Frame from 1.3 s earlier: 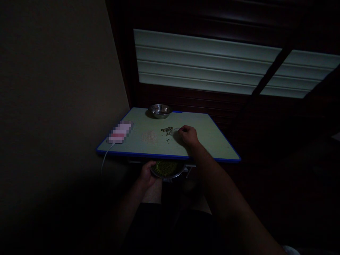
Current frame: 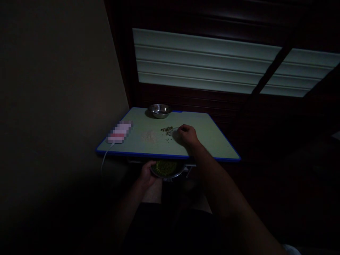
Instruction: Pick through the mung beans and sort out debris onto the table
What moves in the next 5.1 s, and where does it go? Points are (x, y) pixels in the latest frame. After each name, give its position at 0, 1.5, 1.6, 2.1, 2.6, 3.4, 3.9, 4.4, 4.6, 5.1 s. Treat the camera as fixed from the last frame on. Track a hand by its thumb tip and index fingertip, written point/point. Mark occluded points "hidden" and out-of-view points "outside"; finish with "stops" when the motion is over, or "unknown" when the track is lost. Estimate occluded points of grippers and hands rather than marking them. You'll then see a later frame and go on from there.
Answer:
clear plastic scraper: (175, 134) (175, 132) (174, 133) (174, 132) (174, 134) (174, 132) (172, 134) (170, 134) (170, 135) (168, 139)
right hand: (178, 130)/(177, 131) (179, 131)/(178, 133) (178, 131)/(178, 133) (178, 130)/(178, 132) (178, 131)/(177, 132) (178, 131)/(178, 133) (177, 132)/(177, 133) (175, 134)/(175, 135) (174, 135)/(173, 133) (172, 140)/(170, 135)

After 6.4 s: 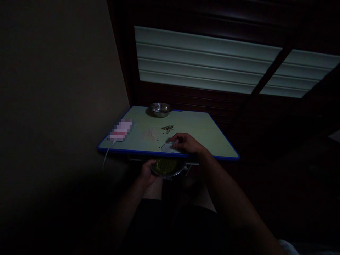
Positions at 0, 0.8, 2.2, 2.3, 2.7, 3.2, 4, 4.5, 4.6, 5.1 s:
clear plastic scraper: (167, 147) (162, 134) (162, 138) (162, 138) (161, 138) (161, 140) (161, 144) (165, 144) (165, 141) (166, 147)
right hand: (172, 148)/(170, 143) (167, 135)/(169, 134) (167, 138)/(167, 137) (167, 138)/(166, 137) (166, 139)/(165, 138) (167, 140)/(166, 139) (165, 144)/(165, 142) (170, 143)/(170, 142) (172, 139)/(171, 139) (171, 144)/(172, 147)

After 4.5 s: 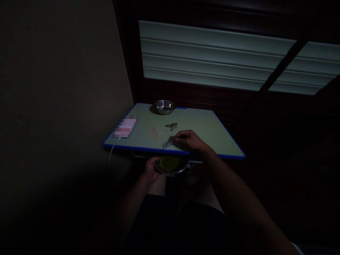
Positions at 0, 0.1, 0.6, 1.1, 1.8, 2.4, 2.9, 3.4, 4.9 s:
steel bowl of mung beans: (172, 164) (171, 164) (172, 165) (172, 165) (165, 166) (164, 166) (168, 165) (171, 165) (175, 164)
clear plastic scraper: (169, 142) (170, 139) (171, 145) (175, 137) (162, 130) (161, 130) (164, 129) hidden (177, 125)
right hand: (175, 141)/(174, 140) (176, 136)/(176, 137) (175, 142)/(176, 144) (178, 140)/(178, 139) (161, 133)/(164, 131) (161, 132)/(163, 131) (168, 130)/(169, 130) unknown

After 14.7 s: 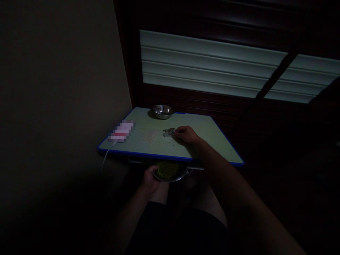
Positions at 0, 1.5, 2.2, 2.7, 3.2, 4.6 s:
clear plastic scraper: (170, 132) (174, 136) (166, 145) (162, 149) (171, 132) (174, 133)
right hand: (172, 135)/(175, 135) (178, 138)/(180, 139) (171, 147)/(173, 147) (169, 152)/(170, 152) (177, 135)/(179, 135) (180, 135)/(179, 136)

